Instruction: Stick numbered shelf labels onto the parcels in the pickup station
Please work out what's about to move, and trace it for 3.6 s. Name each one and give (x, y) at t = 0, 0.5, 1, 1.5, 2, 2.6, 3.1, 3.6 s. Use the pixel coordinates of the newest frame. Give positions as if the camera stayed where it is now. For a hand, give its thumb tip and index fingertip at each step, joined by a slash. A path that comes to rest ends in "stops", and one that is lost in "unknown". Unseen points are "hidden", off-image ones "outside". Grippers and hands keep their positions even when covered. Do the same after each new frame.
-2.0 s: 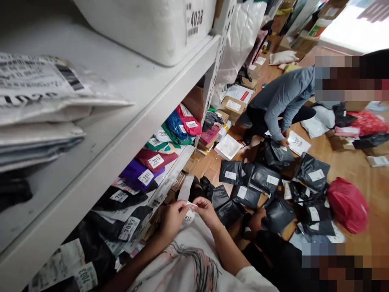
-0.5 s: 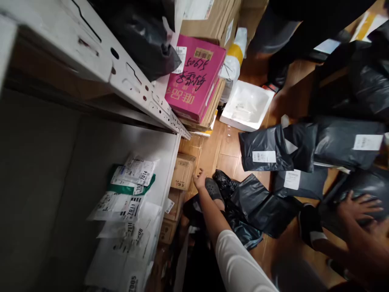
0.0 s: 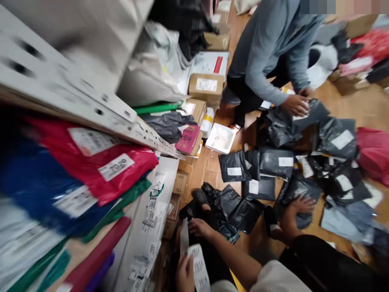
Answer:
strip of numbered labels: (196, 264) (236, 272) outside outside hidden hidden hidden hidden
number label 7013: hidden (238, 277) outside outside hidden hidden hidden hidden
left hand: (197, 243)/(197, 244) (236, 271)/(229, 244) outside unknown
right hand: (192, 213)/(189, 221) (254, 278)/(238, 259) outside outside unknown

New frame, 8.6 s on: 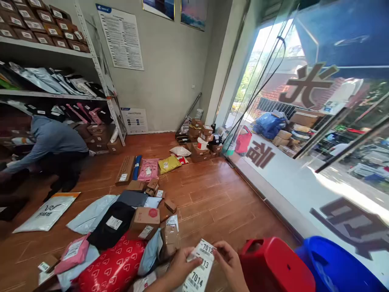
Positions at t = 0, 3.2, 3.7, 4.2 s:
strip of numbered labels: (199, 268) (163, 166) (178, 156) (176, 154)
yellow soft parcel: (169, 164) (169, 160) (171, 156) (171, 156)
left hand: (204, 263)/(204, 262) (164, 162)/(162, 164) (178, 153)/(177, 154) (176, 151)/(176, 151)

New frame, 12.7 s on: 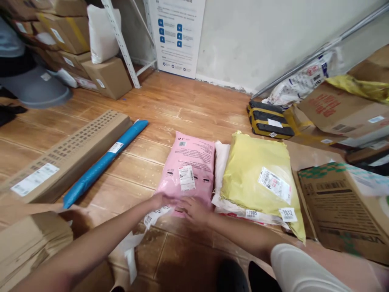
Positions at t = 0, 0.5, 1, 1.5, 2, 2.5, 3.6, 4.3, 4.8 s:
strip of numbered labels: (153, 219) (148, 229) (139, 247) (135, 259) (126, 257) (128, 235) (87, 218) (100, 207) (100, 223)
long blue tube parcel: (108, 161) (108, 161) (108, 161) (108, 161) (108, 161) (108, 161) (113, 157) (139, 177) (133, 204)
number label 7013: hidden (151, 214) (145, 227) (144, 234) (184, 201) stops
number label 7014: hidden (148, 229) (140, 244) (138, 240) (136, 237) (130, 218) (149, 197) (160, 198) (167, 204)
left hand: (175, 199)/(169, 200) (150, 215)/(151, 218) (144, 226)/(141, 233) (145, 240)/(143, 242) (130, 242)/(130, 253) (128, 219)/(134, 221) (96, 200)/(91, 200) (143, 205)/(145, 204) (151, 214)/(149, 200)
right hand: (183, 212)/(177, 207) (154, 213)/(159, 209) (148, 228)/(154, 225) (144, 232)/(151, 232) (183, 200)/(187, 197) unknown

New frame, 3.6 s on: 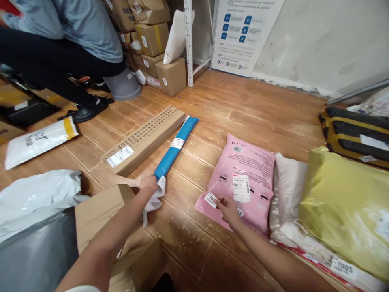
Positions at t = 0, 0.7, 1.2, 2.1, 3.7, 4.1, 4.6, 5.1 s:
strip of numbered labels: (155, 199) (168, 194) (183, 216) (214, 212) (186, 227) (191, 229) (201, 231) (197, 227)
long blue tube parcel: (174, 149) (195, 173) (201, 202) (189, 194) (191, 193) (191, 193) (189, 212) (181, 221)
number label 7014: (211, 199) (224, 204) (286, 234) (254, 193) (250, 196) (249, 197) (247, 241) hidden
left hand: (162, 185)/(158, 184) (201, 203)/(202, 203) (229, 224)/(225, 207) (232, 204)/(226, 189) (212, 259)/(220, 250) unknown
right hand: (214, 199)/(215, 200) (227, 204)/(229, 206) (293, 237)/(295, 236) (248, 191)/(250, 183) (256, 188)/(250, 190) (251, 189)/(249, 191) (243, 227)/(247, 217) (211, 228)/(209, 210)

